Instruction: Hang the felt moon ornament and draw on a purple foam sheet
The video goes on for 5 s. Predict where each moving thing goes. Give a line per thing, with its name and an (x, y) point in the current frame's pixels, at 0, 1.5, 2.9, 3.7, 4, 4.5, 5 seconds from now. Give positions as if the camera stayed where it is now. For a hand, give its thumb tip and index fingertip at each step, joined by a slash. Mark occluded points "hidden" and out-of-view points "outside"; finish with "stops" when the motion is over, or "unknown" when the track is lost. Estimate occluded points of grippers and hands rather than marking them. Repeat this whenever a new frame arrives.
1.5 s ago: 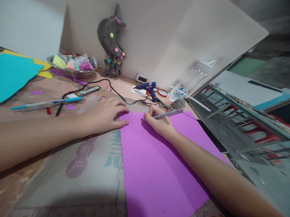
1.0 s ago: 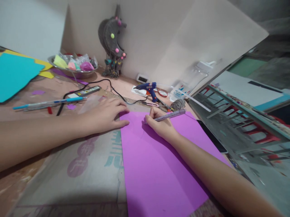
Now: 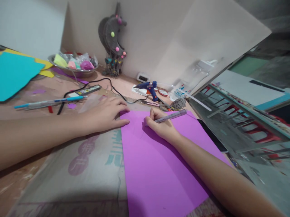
grey-purple pen: (166, 118) (164, 135) (160, 132) (159, 128) (167, 115) (166, 115) (160, 125)
left hand: (130, 121)/(129, 112) (128, 121)/(134, 119) (129, 127)/(134, 121) (130, 127)/(134, 121) (134, 128)/(137, 116) (150, 166)/(153, 157) (134, 136)/(139, 125)
right hand: (146, 118)/(154, 121) (149, 129)/(144, 129) (149, 122)/(144, 124) (148, 115)/(146, 116) (153, 107)/(154, 107) (151, 107)/(152, 106) (144, 118)/(143, 118)

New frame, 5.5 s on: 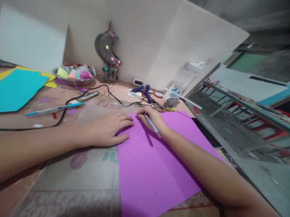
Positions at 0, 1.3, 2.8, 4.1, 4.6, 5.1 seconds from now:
grey-purple pen: (151, 124) (158, 114) (157, 113) (157, 114) (161, 115) (153, 119)
left hand: (128, 136)/(133, 127) (124, 124)/(128, 120) stops
right hand: (139, 115)/(139, 115) (139, 112)/(145, 114) (141, 115)/(147, 117) (141, 116)/(147, 117) (143, 109)/(146, 112) (144, 112)/(144, 110)

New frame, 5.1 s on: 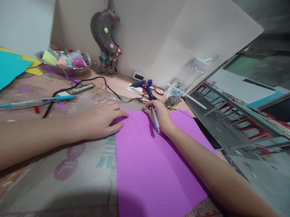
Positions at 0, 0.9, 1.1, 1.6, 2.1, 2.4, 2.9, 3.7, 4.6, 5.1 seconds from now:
grey-purple pen: (155, 118) (160, 124) (155, 124) (159, 122) (154, 119) (163, 109) (162, 112) (158, 110) stops
right hand: (145, 109)/(145, 107) (141, 121)/(141, 120) (141, 117)/(141, 116) (141, 120)/(141, 119) (144, 109)/(146, 107) (156, 97)/(143, 103) (143, 104)/(145, 110) (139, 109)/(146, 113) stops

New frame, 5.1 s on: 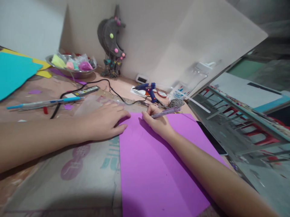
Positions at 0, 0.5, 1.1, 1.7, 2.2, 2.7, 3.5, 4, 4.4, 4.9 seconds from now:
grey-purple pen: (162, 113) (162, 113) (163, 114) (169, 118) (162, 117) (167, 118) (166, 118) (166, 118) (167, 119) (168, 122)
right hand: (143, 112)/(150, 116) (144, 115)/(152, 118) (144, 116)/(151, 120) (148, 110)/(152, 114) (152, 108)/(149, 105) (144, 115)/(152, 119) (147, 119)/(154, 122) (146, 118)/(154, 122) (147, 118)/(154, 123) (145, 121)/(154, 126)

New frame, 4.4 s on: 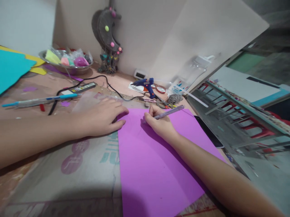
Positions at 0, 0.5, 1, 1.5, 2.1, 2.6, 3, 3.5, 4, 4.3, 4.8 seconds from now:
grey-purple pen: (165, 113) (166, 116) (166, 114) (171, 110) (157, 114) (155, 114) (161, 123) (159, 123) (162, 123) (160, 122) (160, 127)
left hand: (125, 120)/(127, 114) (125, 121)/(127, 114) (125, 120)/(126, 114) (123, 112)/(126, 109) (117, 100)/(122, 103) (126, 117)/(131, 113) stops
right hand: (145, 114)/(153, 118) (144, 116)/(153, 121) (145, 114)/(153, 118) (150, 102)/(155, 109) (149, 105)/(145, 104) (148, 107)/(147, 104) (144, 121)/(144, 119) (142, 120)/(142, 120) (141, 121)/(142, 121) stops

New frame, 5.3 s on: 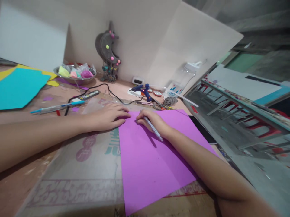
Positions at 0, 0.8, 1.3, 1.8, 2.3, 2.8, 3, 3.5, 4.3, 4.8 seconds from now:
grey-purple pen: (152, 127) (156, 115) (162, 108) (155, 113) (153, 122) (149, 123) (150, 122) (152, 116) (157, 109) (154, 108)
left hand: (125, 119)/(130, 117) (144, 153)/(150, 138) (123, 124)/(124, 121) (124, 125)/(128, 119) stops
right hand: (136, 120)/(137, 120) (145, 108)/(146, 108) (151, 98)/(141, 107) (147, 105)/(145, 106) (140, 114)/(140, 114) (137, 116)/(136, 116) (137, 115)/(136, 115) (143, 108)/(143, 107) (137, 106)/(143, 108) (139, 109)/(145, 111)

